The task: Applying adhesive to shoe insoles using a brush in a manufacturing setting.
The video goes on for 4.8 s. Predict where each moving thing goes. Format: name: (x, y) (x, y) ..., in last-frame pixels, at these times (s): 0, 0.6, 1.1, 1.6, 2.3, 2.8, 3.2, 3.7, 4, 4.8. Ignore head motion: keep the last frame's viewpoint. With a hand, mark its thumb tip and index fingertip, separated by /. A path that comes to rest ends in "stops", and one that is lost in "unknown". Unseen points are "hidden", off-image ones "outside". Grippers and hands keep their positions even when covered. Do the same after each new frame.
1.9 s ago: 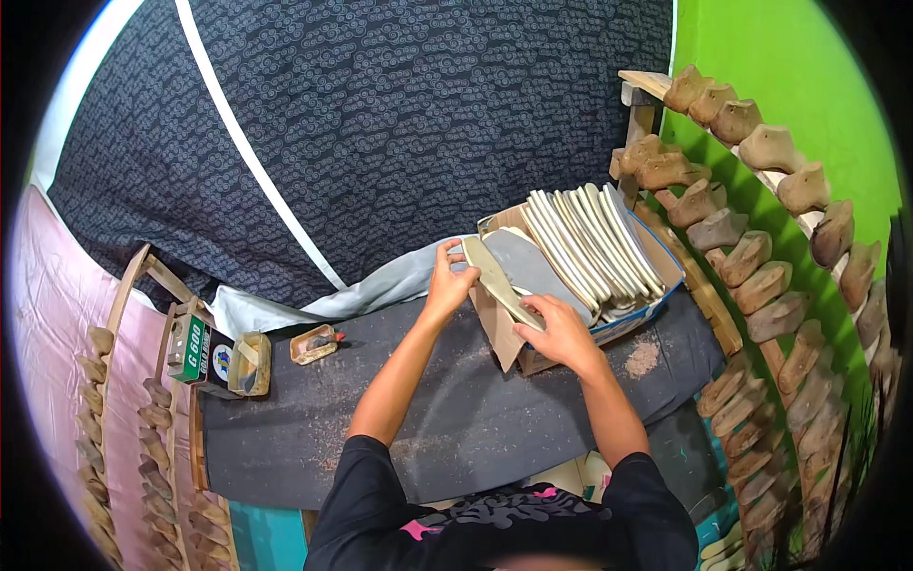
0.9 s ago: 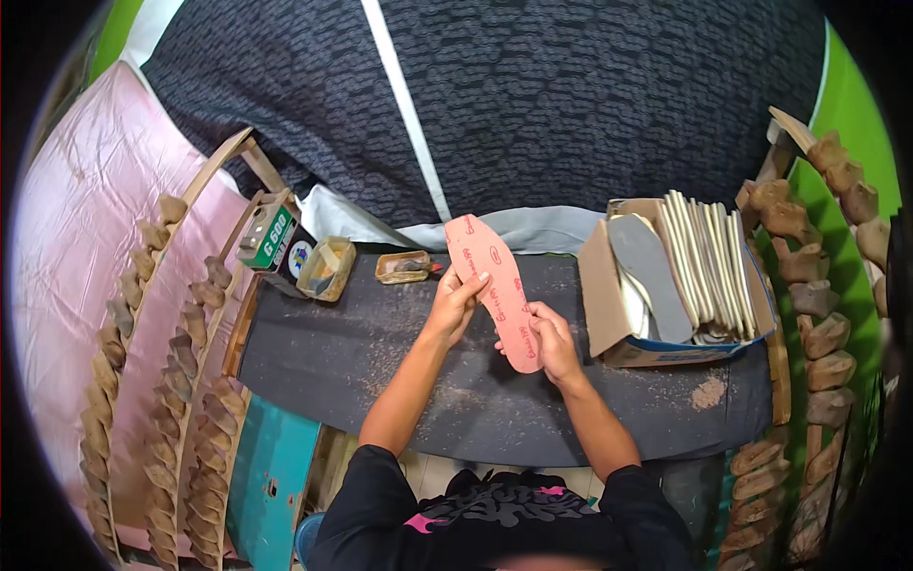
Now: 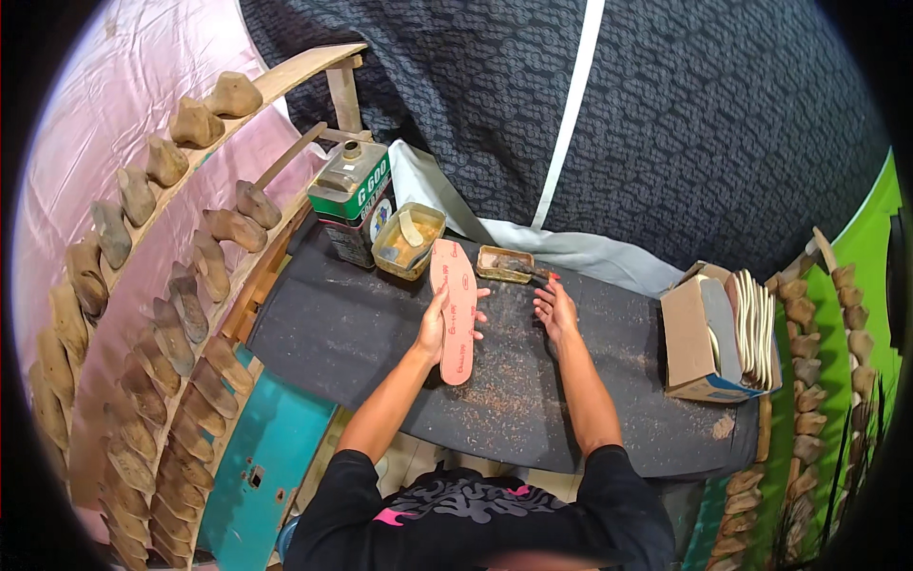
pink and beige printed insole: (455, 310) (454, 305) (468, 311) (470, 312) (492, 325) (493, 340) (498, 350) (518, 361) (517, 338) (506, 337)
red-handled glue brush: (526, 268) (521, 258) (519, 259) (545, 251) (553, 275) (559, 283) (554, 321) (577, 343) (553, 361) (536, 358)
left hand: (443, 285)/(475, 280) (443, 283)/(473, 279) (456, 285)/(488, 284) (444, 278)/(491, 280) (470, 284)/(520, 299) (476, 295)/(523, 306) (485, 308)/(528, 320) (507, 311)/(551, 326) (499, 296)/(544, 305) (492, 307)/(526, 309)
right hand: (551, 280)/(546, 283) (530, 248)/(528, 250) (526, 244)/(530, 246) (578, 244)/(570, 242) (586, 274)/(574, 272) (587, 279)/(576, 279) (579, 311)/(569, 312) (606, 333)/(596, 333) (581, 351)/(575, 351) (566, 350)/(561, 348)

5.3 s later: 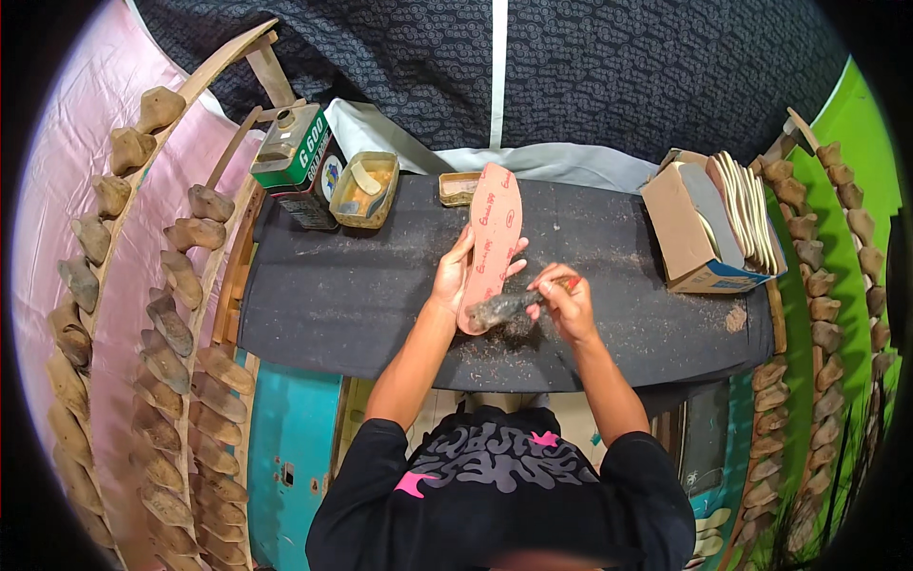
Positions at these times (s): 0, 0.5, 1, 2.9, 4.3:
pink and beige printed insole: (489, 248) (483, 246) (481, 242) (505, 260) (501, 301)
red-handled glue brush: (518, 301) (512, 292) (525, 266) (532, 296) (549, 259)
left hand: (470, 227)/(499, 215) (460, 224)/(492, 216) (456, 218)/(493, 211) (485, 246)/(503, 225) (482, 253)/(528, 257)
right hand: (546, 280)/(543, 282) (538, 274)/(533, 275) (552, 259)/(545, 261) (563, 274)/(557, 275) (590, 248)/(583, 248)

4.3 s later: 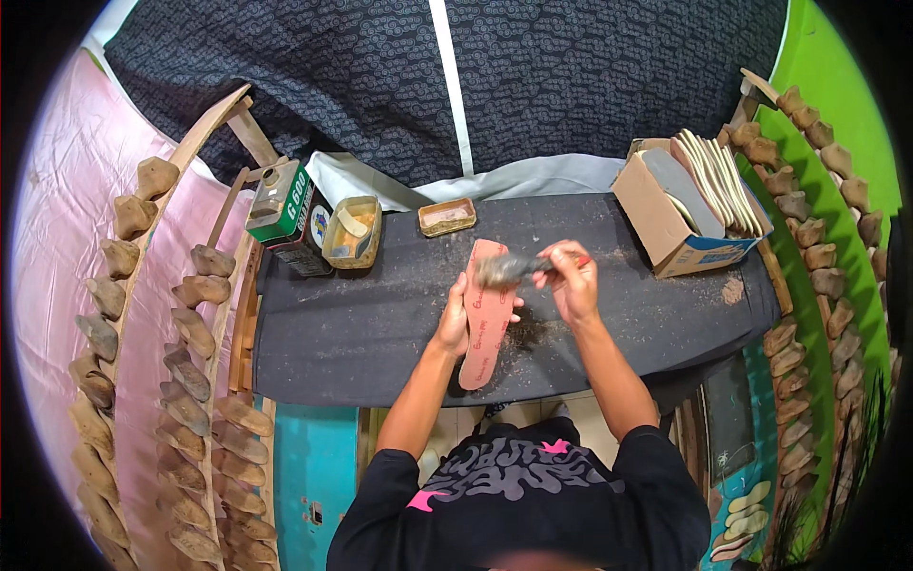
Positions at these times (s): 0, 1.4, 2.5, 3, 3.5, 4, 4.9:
pink and beige printed insole: (486, 314) (467, 311) (465, 307) (480, 297) (507, 289) (540, 277) (557, 232)
red-handled glue brush: (524, 267) (530, 271) (520, 294) (541, 290) (554, 287) (583, 257) (595, 245)
left hand: (461, 272)/(506, 269) (430, 265)/(476, 260) (434, 256)/(484, 254) (446, 245)/(496, 242) (467, 240)/(516, 234) (506, 236)/(546, 220) (542, 241)/(554, 220)
right hand: (561, 250)/(554, 251) (562, 260)/(555, 263) (548, 277)/(542, 280) (570, 276)/(564, 280) (583, 268)/(577, 272) (611, 242)/(604, 243) (623, 238)/(615, 240)

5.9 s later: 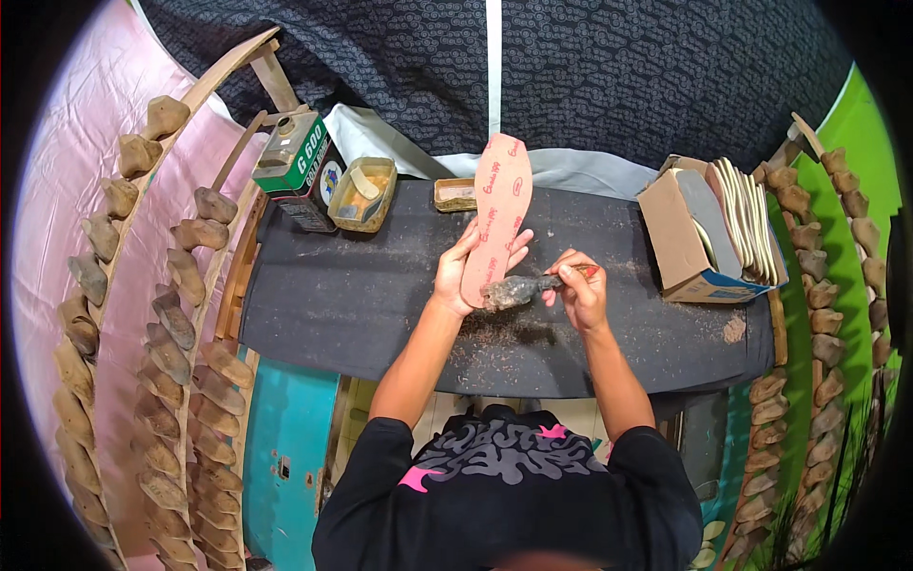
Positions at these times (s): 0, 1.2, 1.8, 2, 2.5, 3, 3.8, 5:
pink and beige printed insole: (496, 220) (492, 211) (498, 222) (503, 230) (501, 243) (440, 236) (400, 244) (447, 260)
red-handled glue brush: (534, 285) (544, 282) (550, 250) (547, 255) (537, 259) (491, 273) (474, 189) (479, 190)
left hand: (478, 227)/(498, 206) (477, 219)/(489, 196) (484, 232)/(497, 212) (488, 239)/(501, 221) (490, 255)/(498, 235) (429, 243)/(436, 221) (389, 251)/(394, 230) (432, 271)/(436, 250)
right hand: (567, 264)/(559, 269) (575, 266)/(568, 269) (581, 232)/(576, 238) (569, 238)/(565, 244) (564, 244)/(559, 249) (517, 257)/(513, 261) (490, 182)/(489, 178) (469, 267)/(469, 255)

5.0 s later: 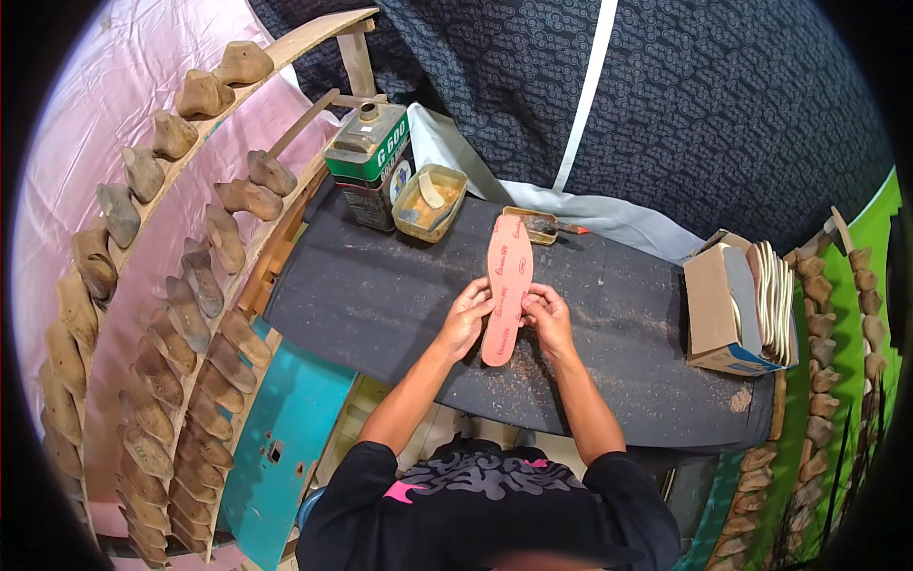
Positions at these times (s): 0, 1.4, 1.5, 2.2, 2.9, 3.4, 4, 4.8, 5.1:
pink and beige printed insole: (506, 288) (400, 470) (382, 489) (382, 525) (380, 509) stops
left hand: (493, 297)/(498, 276) (389, 491)/(373, 474) (370, 511)/(356, 495) (376, 540)/(368, 531) (378, 520)/(357, 511) (383, 518)/(355, 505) (389, 519)/(360, 506) (383, 534)/(366, 524) (352, 526)/(340, 515)
right hand: (525, 299)/(526, 287) (414, 473)/(389, 448) (393, 491)/(368, 466) (393, 530)/(376, 510) (385, 512)/(371, 494) (387, 510)/(374, 497) (392, 518)/(375, 503) (396, 516)/(387, 496) (405, 511)/(395, 489)

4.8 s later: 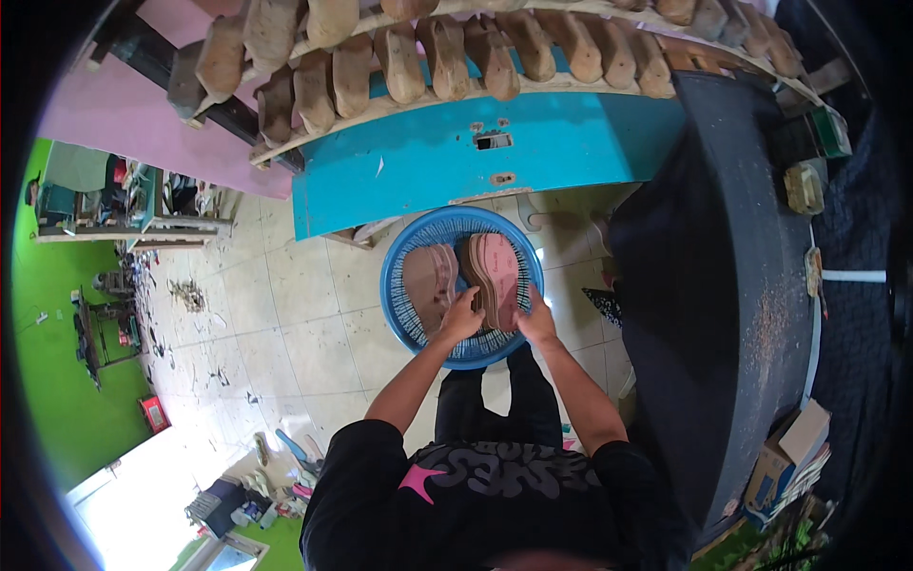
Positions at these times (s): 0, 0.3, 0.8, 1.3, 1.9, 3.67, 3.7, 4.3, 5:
gray and brown insole: (809, 456) (809, 456) (809, 456) (809, 456) (809, 456) (816, 456) (817, 455) (834, 418) (814, 275)
left hand: (483, 310)/(477, 285) (509, 281)/(511, 259) (703, 331)/(714, 316) (782, 401)/(787, 398) (808, 410)/(811, 412) (841, 424)/(844, 420) (843, 425)/(846, 418) (849, 409)/(846, 402) (824, 257)/(823, 274)
right hand: (521, 308)/(532, 284) (573, 320)/(582, 293) (734, 430)/(747, 410) (749, 500)/(762, 492) (762, 494)/(768, 488) (793, 482)/(800, 482) (793, 481)/(800, 481) (806, 441)/(819, 443) (807, 314)/(808, 314)

